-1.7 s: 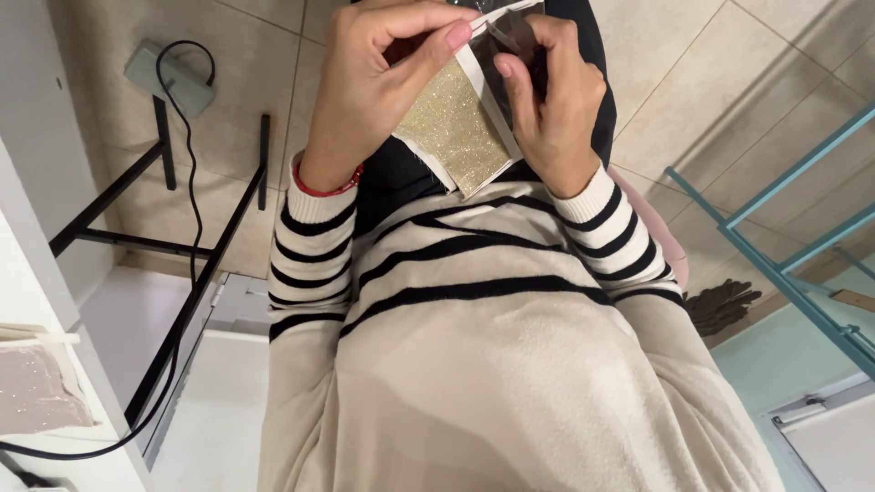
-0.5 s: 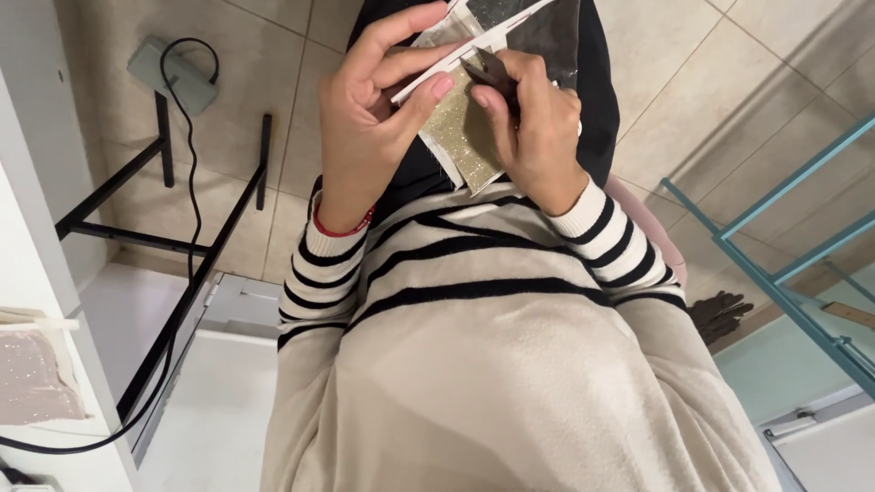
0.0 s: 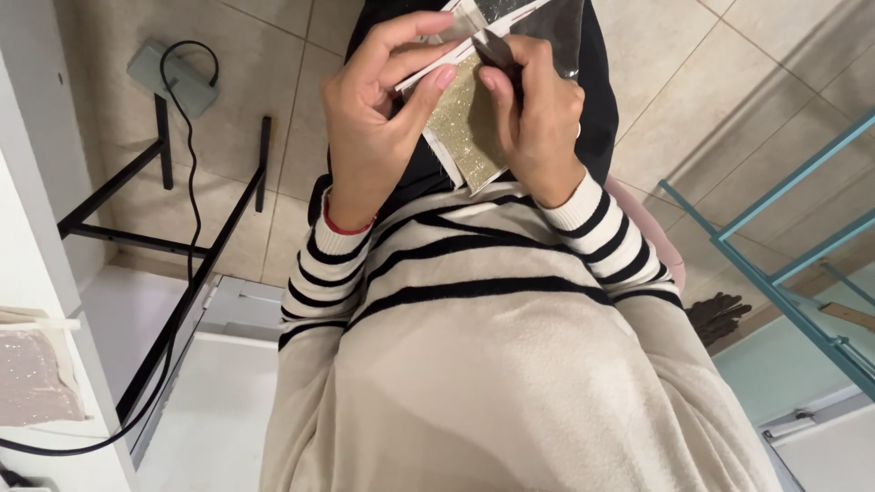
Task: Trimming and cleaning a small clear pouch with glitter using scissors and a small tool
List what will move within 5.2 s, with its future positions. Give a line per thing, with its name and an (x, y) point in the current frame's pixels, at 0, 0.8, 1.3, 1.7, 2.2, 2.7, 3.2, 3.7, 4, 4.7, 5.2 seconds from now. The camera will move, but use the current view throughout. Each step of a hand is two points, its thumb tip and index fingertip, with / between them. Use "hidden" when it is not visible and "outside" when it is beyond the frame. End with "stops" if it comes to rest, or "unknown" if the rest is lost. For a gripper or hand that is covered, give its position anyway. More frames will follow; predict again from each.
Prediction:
clear pouch with gold glitter and white trim: (472, 87) (486, 64) (487, 58) (487, 62) (486, 55) (511, 71) (519, 73) (510, 70) (517, 79) (494, 110) (489, 112)
dark thread snip scissors: (496, 52) (460, 92) (464, 87) (461, 92) (472, 72) (574, 8) (567, 6) (562, 2) (577, 44) (519, 88) (517, 88)
left hand: (456, 64)/(446, 22) (407, 84)/(385, 14) (406, 81)/(384, 15) (406, 81)/(385, 15) (403, 77)/(391, 26) outside outside outside (481, 18)/(500, 19) (479, 83)/(478, 92) (484, 90)/(480, 92)
right hand: (491, 68)/(500, 54) (451, 107)/(466, 87) (452, 104)/(465, 84) (449, 104)/(463, 85) (471, 91)/(477, 70) (556, 25)/(579, 20) (552, 16)/(569, 11) (559, 19)/(572, 7) (566, 60)/(567, 58) (513, 102)/(518, 90) (509, 102)/(514, 88)

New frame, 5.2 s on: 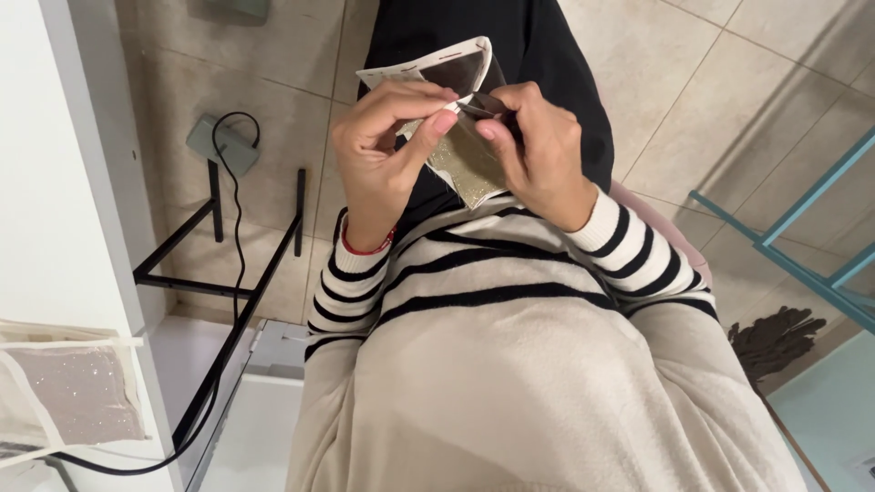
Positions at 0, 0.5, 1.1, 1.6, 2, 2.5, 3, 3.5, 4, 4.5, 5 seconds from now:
clear pouch with gold glitter and white trim: (462, 128) (462, 131) (463, 126) (464, 126) (462, 126) (462, 124) (460, 75) (495, 156) (515, 153) (526, 149) (522, 145)
dark thread snip scissors: (492, 109) (489, 115) (489, 109) (489, 93) (490, 93) (479, 89) (534, 57) (574, 78) (579, 168) (551, 114) (545, 104)
left hand: (455, 111)/(452, 113) (453, 113)/(449, 114) (443, 110)/(444, 110) (424, 106)/(425, 113) (423, 104)/(422, 116) (430, 109)/(430, 120) (465, 122)/(492, 93) (468, 108)/(468, 85) (496, 124)/(491, 84) (510, 118)/(466, 108) (506, 110)/(459, 107)
right hand: (484, 121)/(492, 110) (485, 128)/(489, 117) (491, 121)/(492, 107) (486, 105)/(497, 95) (489, 105)/(496, 94) (482, 98)/(489, 94) (472, 72)/(507, 59) (539, 88)/(540, 99) (555, 173)/(576, 136) (550, 120)/(573, 124) (544, 109)/(566, 108)

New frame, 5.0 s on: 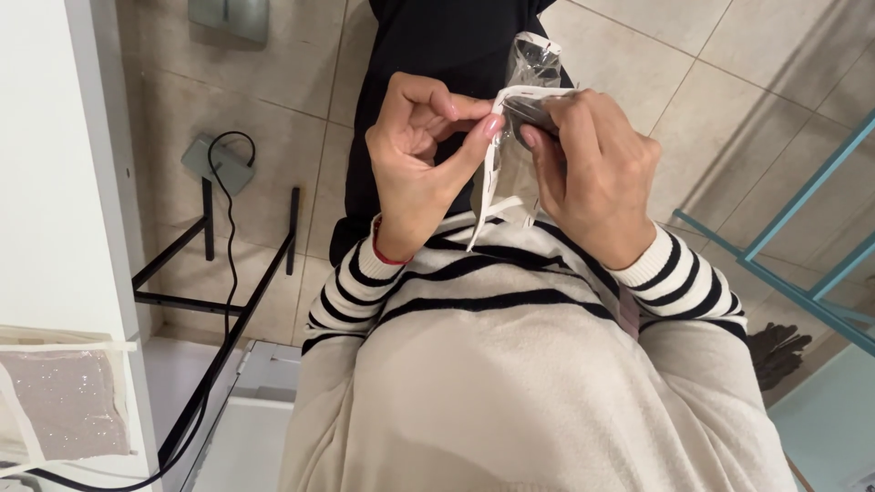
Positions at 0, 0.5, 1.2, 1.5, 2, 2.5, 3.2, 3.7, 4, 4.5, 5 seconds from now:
clear pouch with gold glitter and white trim: (514, 150) (517, 146) (514, 143) (508, 137) (508, 139) (517, 133) (522, 119) (529, 110) (528, 108) (528, 114) (524, 127)
dark thread snip scissors: (533, 115) (531, 96) (534, 95) (526, 122) (522, 120) (509, 158) (524, 131) (507, 158) (506, 156) (510, 160) (517, 164)
left hand: (498, 119)/(455, 115) (509, 166)/(495, 125) (488, 152)/(492, 119) (473, 144)/(479, 109) (476, 147)/(484, 112) (479, 165)/(455, 106) (496, 178)/(481, 116) (466, 167)/(476, 120) (467, 166)/(479, 124) (470, 166)/(480, 142) (459, 172)/(479, 159)
right hand: (533, 119)/(553, 119) (524, 108)/(547, 103) (530, 113)/(548, 94) (518, 134)/(547, 119) (514, 131)/(543, 119) (505, 165)/(538, 164) (519, 147)/(541, 138) (508, 170)/(527, 156) (508, 169)/(525, 156) (508, 169)/(526, 155) (514, 177)/(530, 160)

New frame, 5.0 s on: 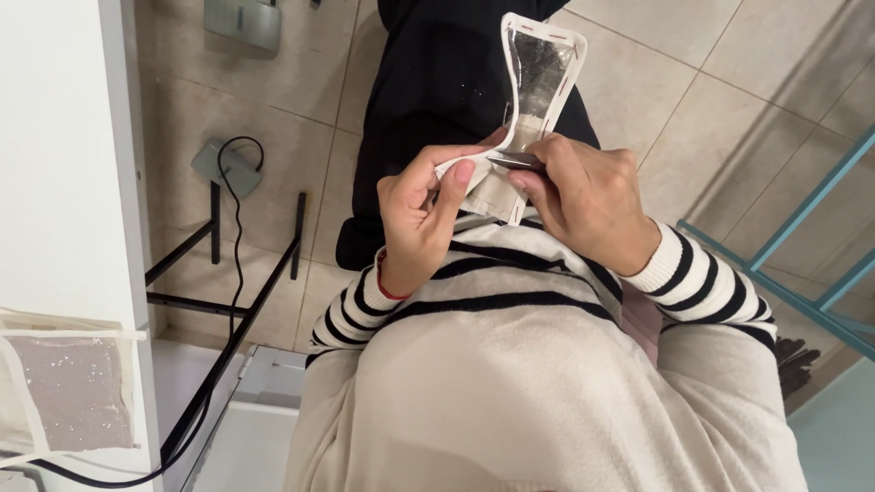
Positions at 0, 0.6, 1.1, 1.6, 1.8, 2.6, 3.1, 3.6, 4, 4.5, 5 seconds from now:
clear pouch with gold glitter and white trim: (526, 123) (529, 124) (534, 116) (535, 116) (539, 113) (535, 106) (502, 100) (451, 85) (457, 95) (475, 86) (501, 177)
dark thread snip scissors: (520, 161) (521, 159) (523, 147) (508, 163) (511, 160) (502, 152) (573, 139) (451, 69) (486, 90) (520, 101) (601, 180)
left hand: (463, 166)/(483, 155) (467, 166)/(487, 150) (473, 172)/(495, 140) (476, 168)/(498, 132) (478, 167)/(499, 133) (474, 160)/(496, 124) (430, 118)/(452, 104) (411, 107)/(406, 91) (396, 108)/(408, 101) (485, 138)/(473, 128) (496, 171)/(500, 102)
right hand: (517, 173)/(532, 158) (519, 170)/(533, 158) (525, 160)/(536, 147) (509, 173)/(523, 163) (512, 169)/(523, 158) (500, 159)/(515, 146) (544, 148)/(561, 133) (439, 82)/(449, 83) (471, 98)/(483, 107) (474, 108)/(485, 99) (556, 174)/(553, 174)

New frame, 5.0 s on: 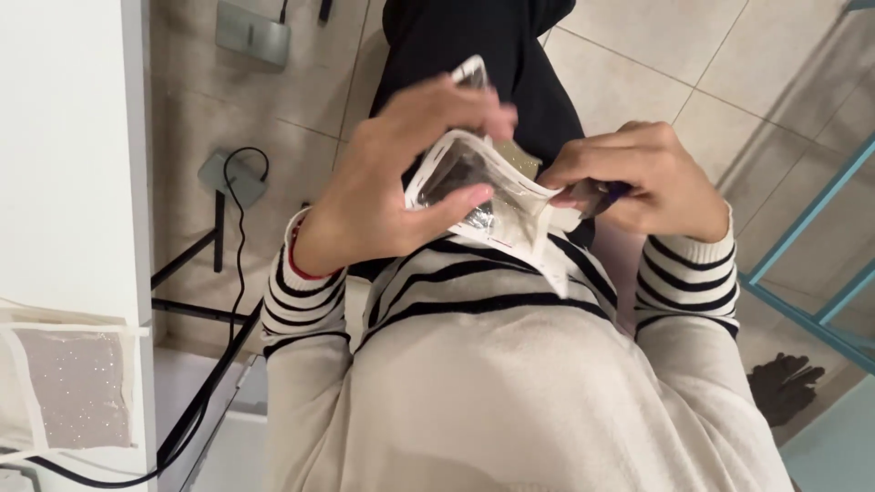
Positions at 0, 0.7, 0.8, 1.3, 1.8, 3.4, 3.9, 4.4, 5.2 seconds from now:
clear pouch with gold glitter and white trim: (499, 191) (531, 194) (522, 187) (514, 188) (514, 187) (509, 259) (461, 263) (425, 194) (466, 167)
dark thread snip scissors: (593, 195) (531, 208) (527, 187) (515, 184) (525, 180) outside hidden hidden hidden
left hand: (493, 187)/(497, 123) (500, 183)/(497, 188) (490, 183)/(499, 182) (476, 181)/(498, 176) (475, 188)/(500, 178) (484, 244)/(481, 241) (431, 249)/(437, 251) (371, 196)/(381, 204) (439, 180)/(441, 182)
right hand: (551, 190)/(548, 189) (520, 218)/(548, 191) (512, 201)/(541, 183) (506, 191)/(528, 180) (510, 191)/(531, 177) (385, 2)/outside unknown

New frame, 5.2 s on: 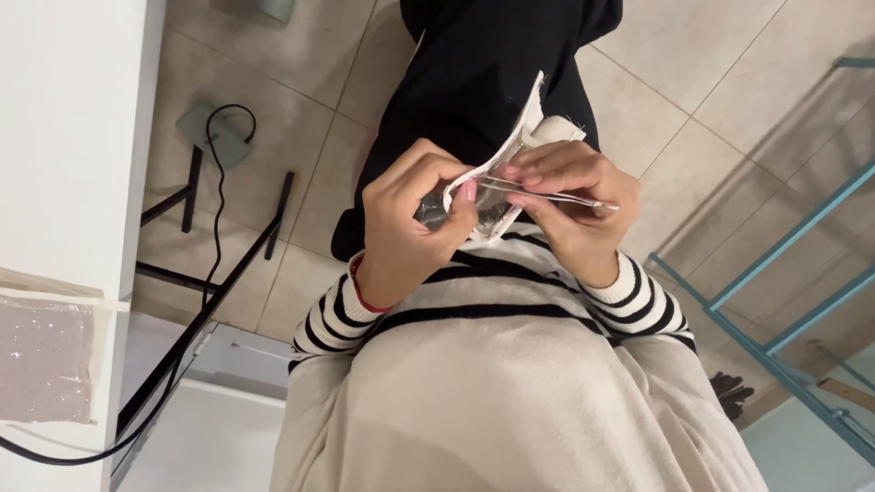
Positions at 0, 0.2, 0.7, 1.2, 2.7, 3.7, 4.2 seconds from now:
clear pouch with gold glitter and white trim: (503, 172) (506, 172) (515, 205) (527, 196) (512, 186) stops
pink tweezers: (550, 194) (552, 194) (675, 107) (613, 5) (591, 189) (569, 211) (601, 206)
left hand: (472, 181)/(473, 184) (476, 183)/(474, 185) (480, 190)/(485, 203) (490, 179)/(478, 197) (476, 185)/(473, 195) (474, 191)/(471, 198) (473, 192)/(466, 201)
right hand: (506, 193)/(535, 186) (507, 189)/(537, 187) (639, 81)/(669, 86) outside/(576, 16) (558, 179)/(574, 179) (536, 193)/(544, 197) (582, 185)/(588, 186)

